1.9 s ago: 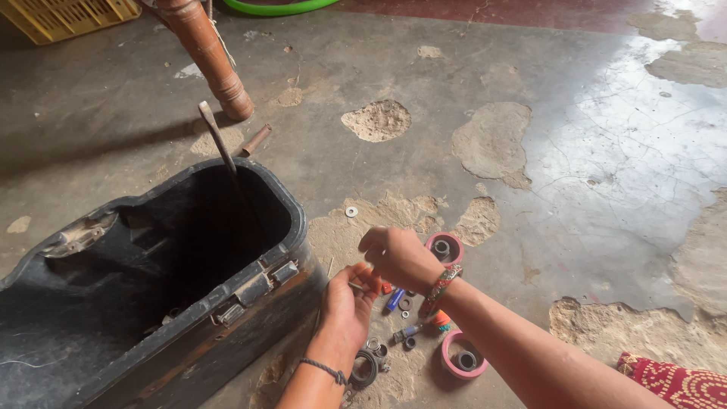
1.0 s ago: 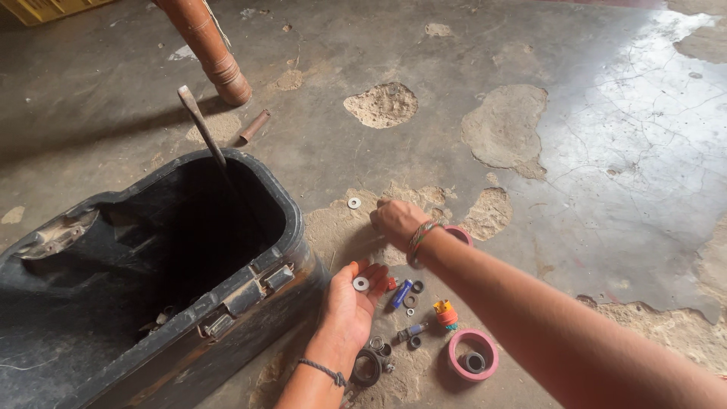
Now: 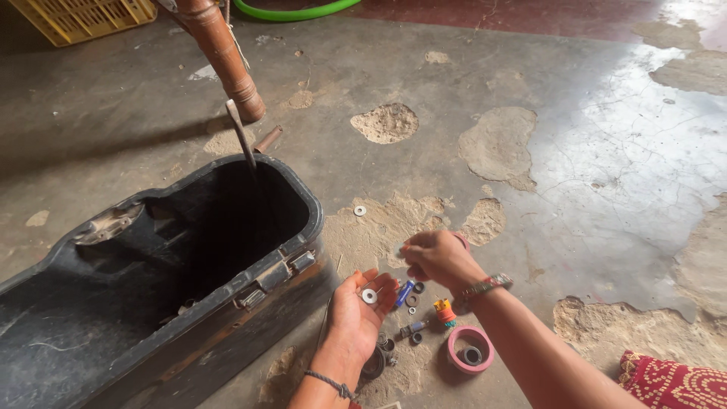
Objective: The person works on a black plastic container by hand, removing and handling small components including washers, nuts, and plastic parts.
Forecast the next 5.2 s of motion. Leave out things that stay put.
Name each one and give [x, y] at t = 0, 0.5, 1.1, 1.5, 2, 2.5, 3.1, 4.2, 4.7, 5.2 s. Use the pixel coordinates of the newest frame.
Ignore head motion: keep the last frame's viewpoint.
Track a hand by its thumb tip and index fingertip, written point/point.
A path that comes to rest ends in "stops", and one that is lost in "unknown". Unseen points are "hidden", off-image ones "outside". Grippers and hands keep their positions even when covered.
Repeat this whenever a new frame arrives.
silver flat washer: [369, 295] [371, 298] [371, 316] [378, 314] [365, 331] hidden hidden hidden hidden hidden
left hand: [361, 275]/[374, 273] [375, 290]/[375, 273] [365, 296]/[368, 282] [369, 284]/[375, 275] [368, 313]/[369, 298] [322, 313]/[337, 287] [108, 281]/[110, 278] [30, 298]/[47, 275] [295, 362]/[313, 351] [373, 343]/[377, 320]
right hand: [403, 252]/[403, 255] [401, 242]/[397, 244] [362, 218]/[354, 210] [360, 224]/[355, 214] [420, 250]/[412, 239] [337, 244]/[324, 229] [137, 251]/[139, 248] [112, 241]/[93, 235] [416, 341]/[408, 332] [440, 338]/[432, 317]

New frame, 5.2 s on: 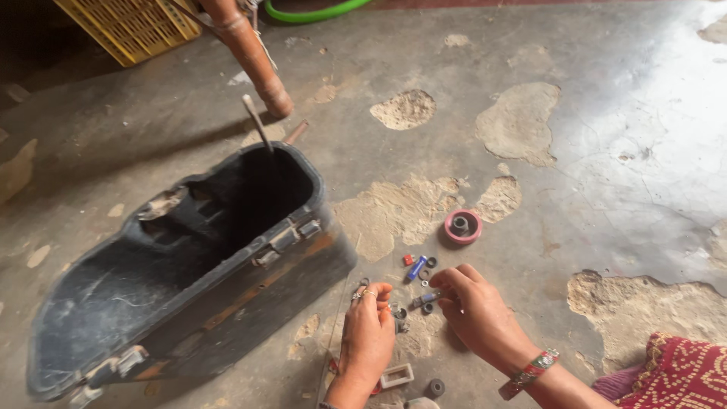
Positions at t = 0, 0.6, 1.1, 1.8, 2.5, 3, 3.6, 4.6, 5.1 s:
dark rusty washer: [424, 274] [424, 274] [424, 274] [408, 289] [392, 304] [405, 309] hidden [340, 314] [343, 314]
left hand: [383, 310]/[387, 290] [407, 294]/[412, 276] [413, 280]/[415, 265] [405, 271]/[394, 266] [378, 292]/[392, 291] [395, 294]/[407, 294] [396, 292]/[408, 293] [324, 300]/[337, 294] [327, 301]/[343, 295]
right hand: [442, 302]/[435, 285] [440, 286]/[436, 270] [448, 282]/[438, 260] [440, 278]/[431, 262] [435, 295]/[435, 292] [425, 310]/[441, 303] [408, 300]/[410, 282] [365, 294]/[361, 283] [372, 282]/[380, 274]

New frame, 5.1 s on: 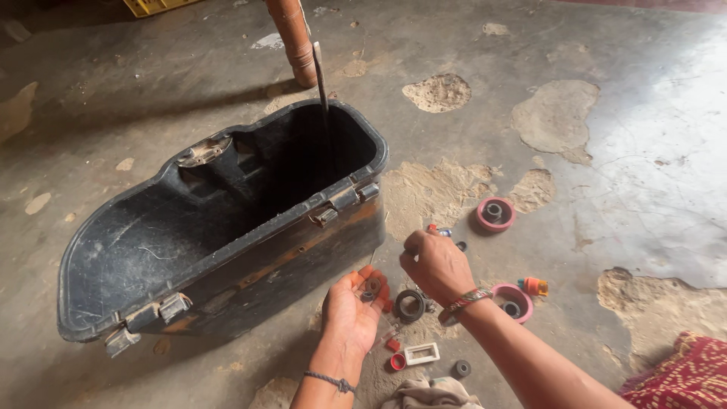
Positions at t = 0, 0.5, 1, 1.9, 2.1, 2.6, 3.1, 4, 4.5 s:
dark rusty washer: [370, 286] hidden hidden hidden hidden hidden [416, 278] hidden hidden
left hand: [354, 273]/[368, 269] [358, 278]/[371, 276] [359, 276]/[368, 274] [392, 276]/[402, 267] [398, 268]/[414, 264] [402, 273]/[410, 273] [402, 265]/[419, 264] [407, 265]/[425, 262] [336, 210]/[345, 190]
right hand: [405, 257]/[411, 251] [386, 259]/[393, 271] [410, 258]/[412, 248] [431, 260]/[434, 247] [430, 264]/[427, 247] [503, 258]/[502, 253] [451, 269]/[445, 264] [447, 252]/[441, 246] [367, 222]/[343, 214]

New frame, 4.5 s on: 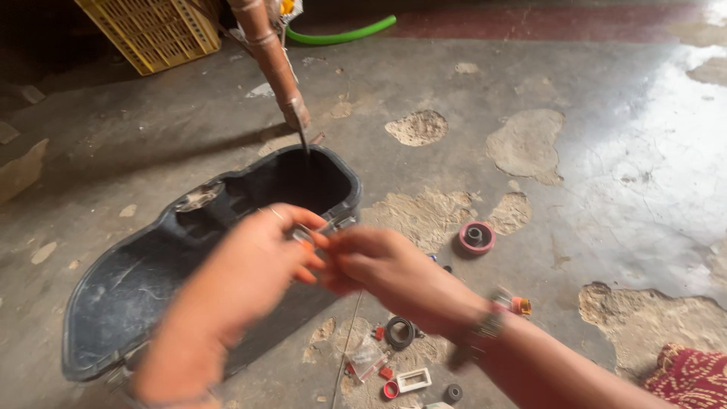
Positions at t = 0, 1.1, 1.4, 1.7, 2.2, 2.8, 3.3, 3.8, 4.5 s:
small clear plastic bag: [366, 360] hidden hidden hidden hidden hidden hidden [333, 376] hidden
left hand: [312, 248]/[323, 228] [209, 238]/[216, 235] [225, 231]/[220, 219] [212, 212]/[212, 198] [401, 275]/[428, 261] [373, 371]/[375, 338] [325, 364]/[328, 354] [325, 366]/[333, 351] [359, 281]/[367, 275]
right hand: [341, 258]/[320, 252] [237, 228]/[237, 225] [229, 229]/[234, 222] [215, 217]/[213, 208] [469, 273]/[467, 254] [423, 348]/[407, 336] [421, 362]/[402, 343] [421, 356]/[403, 337] [374, 286]/[388, 281]

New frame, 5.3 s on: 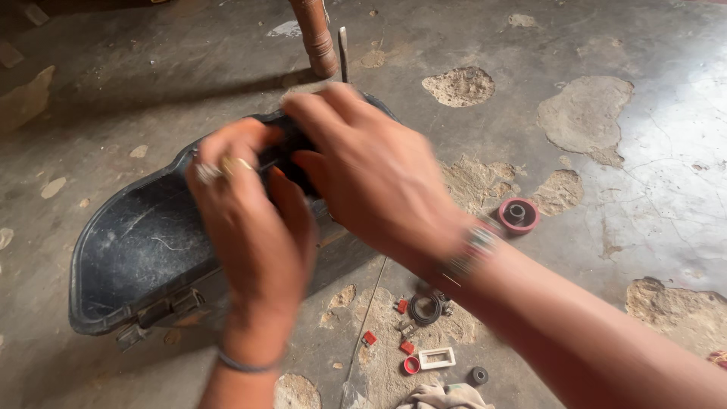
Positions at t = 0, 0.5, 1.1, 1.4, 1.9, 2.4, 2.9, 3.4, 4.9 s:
left hand: [275, 167]/[265, 136] [485, 292]/[482, 282] [425, 290]/[430, 277] [431, 285]/[428, 277] [432, 274]/[430, 269] [424, 296]/[435, 290] [433, 283]/[449, 290] [402, 253]/[415, 268] [408, 354]/[396, 340]
right hand: [307, 161]/[294, 111] [502, 315]/[496, 297] [475, 320]/[459, 298] [470, 324]/[458, 304] [456, 357]/[456, 331] [462, 358]/[454, 350] [457, 317]/[453, 300] [519, 260]/[514, 247] [441, 317]/[431, 304]

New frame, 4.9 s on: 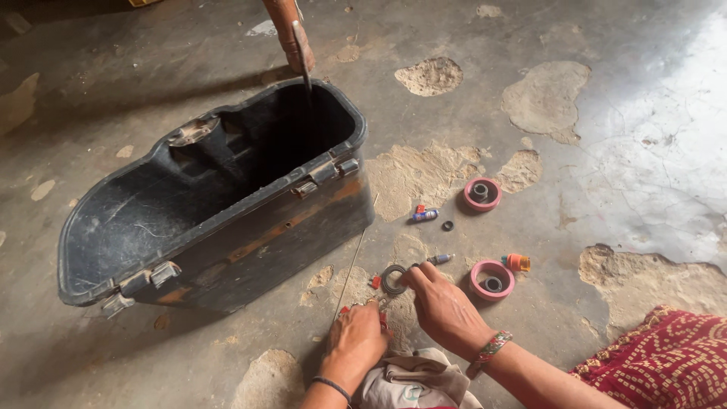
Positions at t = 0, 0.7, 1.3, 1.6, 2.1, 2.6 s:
left hand: [388, 332]/[377, 320] [342, 261]/[345, 267] [292, 203]/[299, 216] [207, 174]/[205, 171] [194, 189]/[173, 161] [332, 238]/[351, 227]
right hand: [415, 292]/[406, 281] [380, 315]/[374, 310] [359, 243]/[360, 238] [232, 146]/[233, 137] [159, 161]/[167, 144] [380, 231]/[382, 221]

